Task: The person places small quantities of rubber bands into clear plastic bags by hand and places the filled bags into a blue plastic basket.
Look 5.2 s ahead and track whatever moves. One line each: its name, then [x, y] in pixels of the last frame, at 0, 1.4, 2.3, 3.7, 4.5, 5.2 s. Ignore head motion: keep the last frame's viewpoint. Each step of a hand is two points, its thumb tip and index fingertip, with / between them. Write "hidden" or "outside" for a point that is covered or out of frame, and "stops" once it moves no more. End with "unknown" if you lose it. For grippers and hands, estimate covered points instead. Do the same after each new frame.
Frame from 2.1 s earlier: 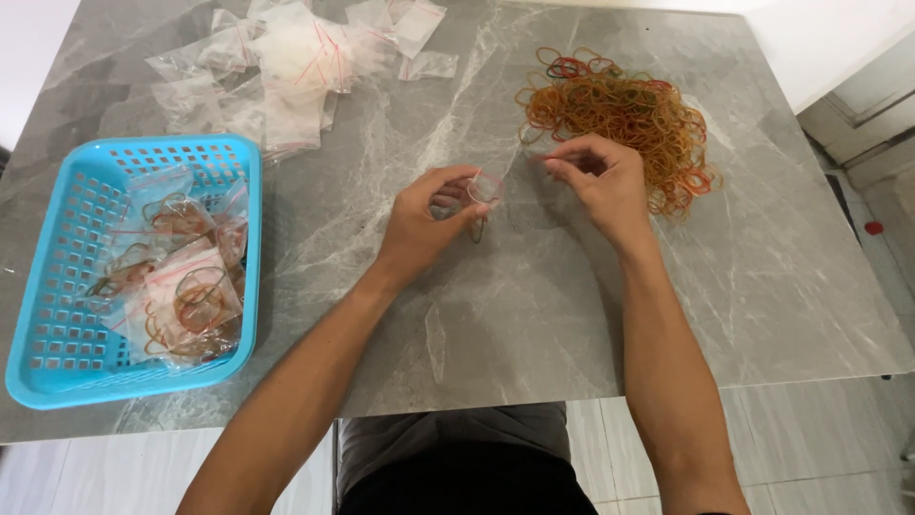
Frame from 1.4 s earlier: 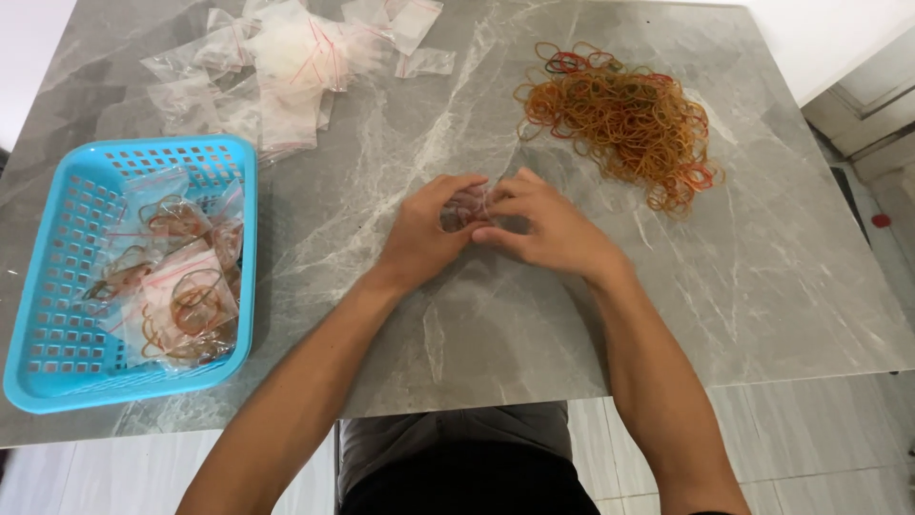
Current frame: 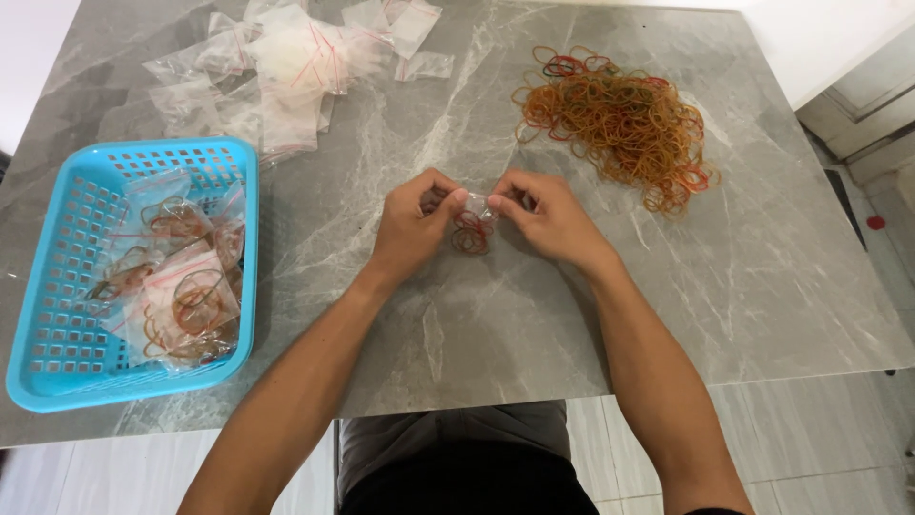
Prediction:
small clear zip bag: [473, 226] [462, 223] [193, 316] stops
small clear zip bag: hidden hidden hidden [460, 199] [453, 185] [490, 191]
left hand: [467, 191]/[466, 196] [452, 173]/[448, 213] [464, 201]/[456, 217] [470, 204]/[452, 194] [438, 198]/[435, 182] [493, 237]/[487, 171]
right hand: [488, 201]/[492, 209] [472, 185]/[466, 203] [172, 174]/[152, 166] [461, 196]/[461, 186] [471, 190]/[470, 181] [488, 193]/[484, 186]

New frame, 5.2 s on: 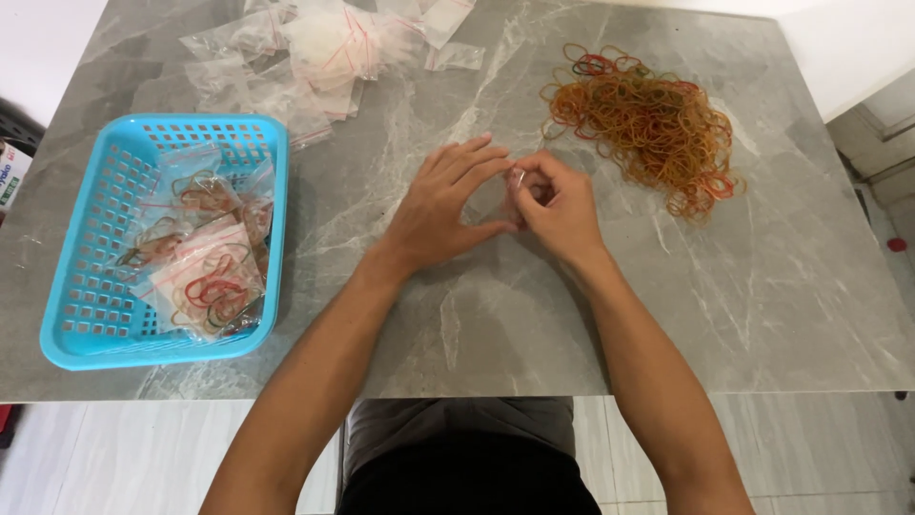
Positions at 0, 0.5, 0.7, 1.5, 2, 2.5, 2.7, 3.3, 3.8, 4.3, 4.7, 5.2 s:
small clear zip bag: [515, 183] [498, 190] [495, 190] [486, 184] [486, 185] [490, 189] [481, 194] [483, 199] [480, 196] [477, 193] [493, 188] [494, 192]
yellow-brown rubber band: hidden hidden hidden hidden [566, 150] [504, 169] hidden hidden hidden hidden hidden hidden
left hand: [515, 230]/[515, 162] [506, 210]/[506, 166] [507, 209]/[505, 168] [493, 196]/[495, 163] [493, 198]/[497, 166] [495, 197]/[499, 168] [492, 200]/[496, 172] [496, 208]/[500, 180] [507, 213]/[510, 185] [499, 197]/[498, 166] stops
right hand: [513, 185]/[509, 178] [510, 183]/[506, 182] [506, 185]/[503, 185] [613, 154]/[618, 159] [564, 156]/[568, 146] [503, 171]/[508, 168] [491, 190]/[490, 182] [484, 213]/[480, 216] [485, 209]/[495, 234] [493, 195]/[496, 190] [511, 183]/[508, 163] [512, 189]/[510, 180]

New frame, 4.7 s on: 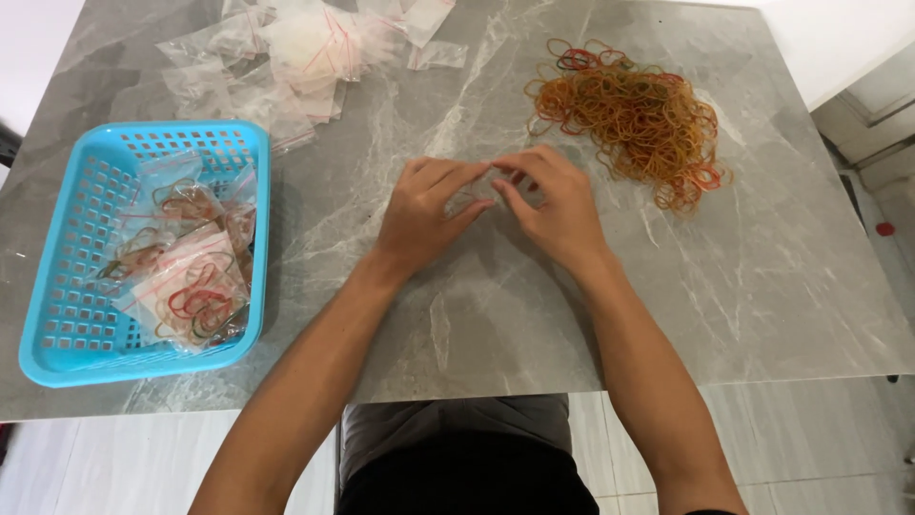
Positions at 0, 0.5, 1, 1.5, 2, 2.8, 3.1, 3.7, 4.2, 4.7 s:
yellow-brown rubber band: hidden hidden hidden hidden hidden hidden [556, 160] [514, 165] [486, 186] hidden
right hand: [496, 182]/[492, 162] [498, 188]/[496, 178] [592, 155]/[600, 137] [604, 154]/[609, 153] [590, 156]/[595, 145] [601, 159]/[610, 162] [560, 161]/[562, 149] [524, 162]/[526, 160] [493, 191]/[490, 181] [475, 199]/[473, 212]

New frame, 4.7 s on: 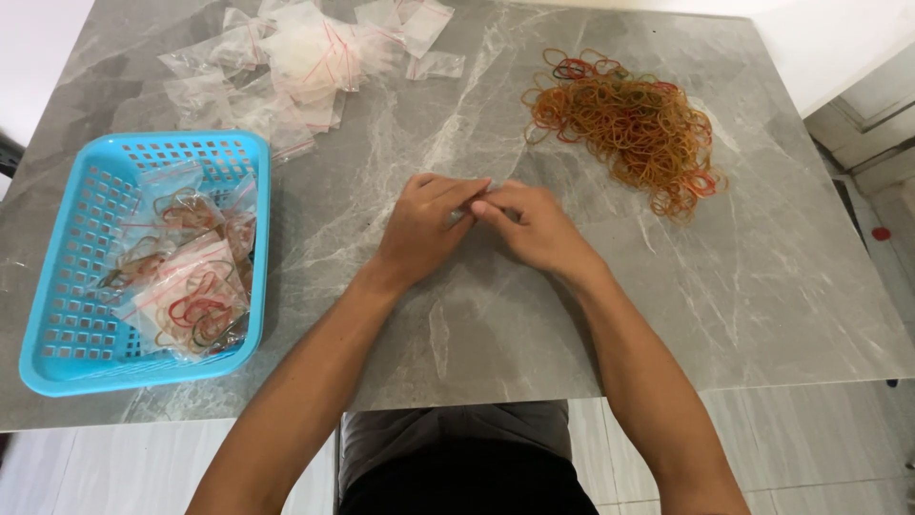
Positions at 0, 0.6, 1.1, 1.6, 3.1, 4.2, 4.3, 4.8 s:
yellow-brown rubber band: hidden hidden hidden hidden hidden [545, 146] [550, 143] [488, 184]
right hand: [473, 205]/[471, 219] [467, 217]/[470, 226] [478, 208]/[469, 204] [488, 197]/[481, 178] [561, 149]/[562, 144] [551, 145]/[558, 146] [557, 141]/[558, 149] [497, 190]/[494, 182]

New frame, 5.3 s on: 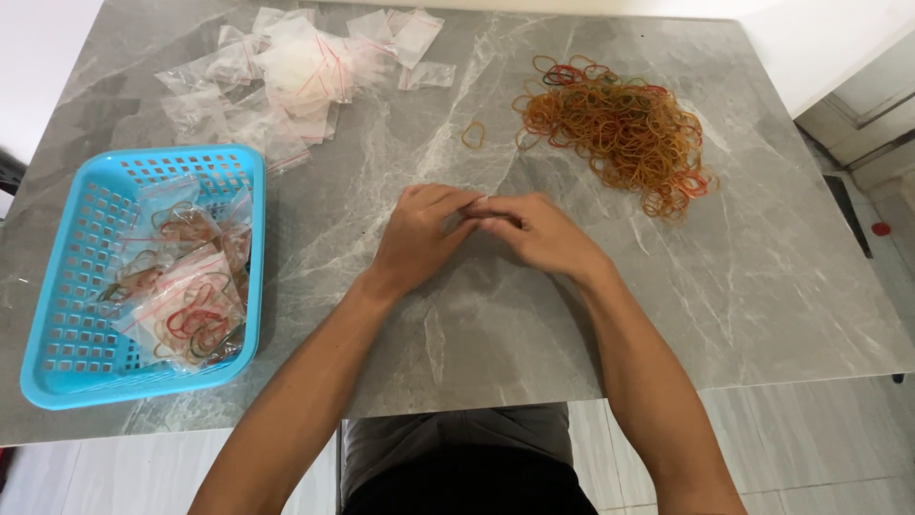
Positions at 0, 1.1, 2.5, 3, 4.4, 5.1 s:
small clear zip bag: [463, 216] [460, 208] [457, 202] [458, 202] [461, 209] [455, 195]
left hand: [477, 220]/[480, 199] [470, 208]/[474, 183] [470, 206]/[469, 183] [471, 205]/[469, 183] [473, 214]/[477, 189] [462, 202]/[460, 180]
right hand: [484, 217]/[461, 213] [480, 209]/[478, 193] [565, 168]/[572, 163] [545, 158]/[542, 161] [467, 209]/[462, 211] [498, 173]/[492, 168]

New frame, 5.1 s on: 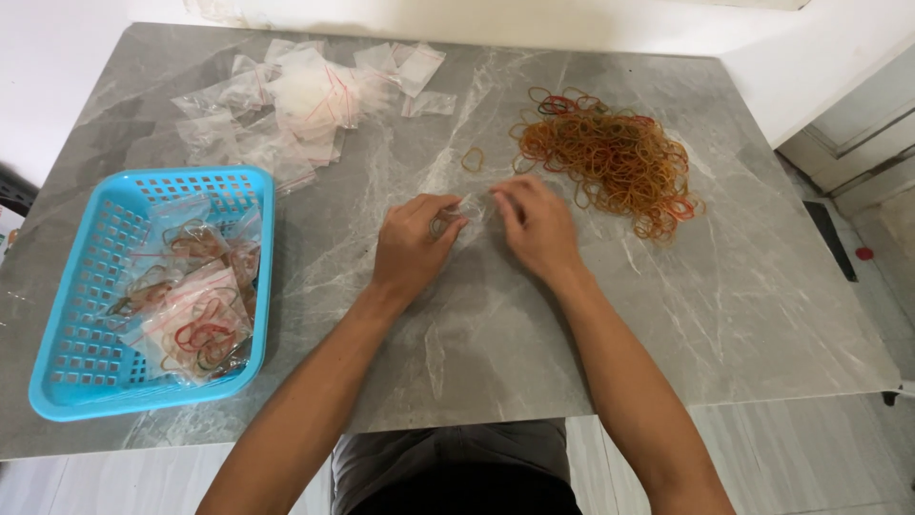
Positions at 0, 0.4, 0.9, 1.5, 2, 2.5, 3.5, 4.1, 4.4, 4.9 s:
small clear zip bag: [456, 216] [455, 220] [457, 225] [458, 224] [460, 224] [460, 225] [461, 231] [474, 231] stops
orange rubber band: hidden hidden hidden [526, 207] [498, 217] [494, 224] hidden hidden hidden hidden
left hand: [462, 222]/[460, 202] [463, 224]/[463, 204] [466, 229]/[466, 209] [468, 230]/[468, 209] [467, 229]/[467, 209] [467, 229]/[466, 209] [470, 236]/[474, 211] [455, 201]/[467, 198] [469, 218]/[468, 208] [460, 211]/[457, 204]
right hand: [497, 196]/[491, 191] [547, 187]/[546, 172] [552, 181]/[560, 186] [527, 200]/[537, 190] [500, 213]/[512, 210] [499, 227]/[494, 224] [478, 229]/[468, 227] [490, 207]/[480, 220] [490, 216]/[490, 208] [489, 211]/[486, 206]

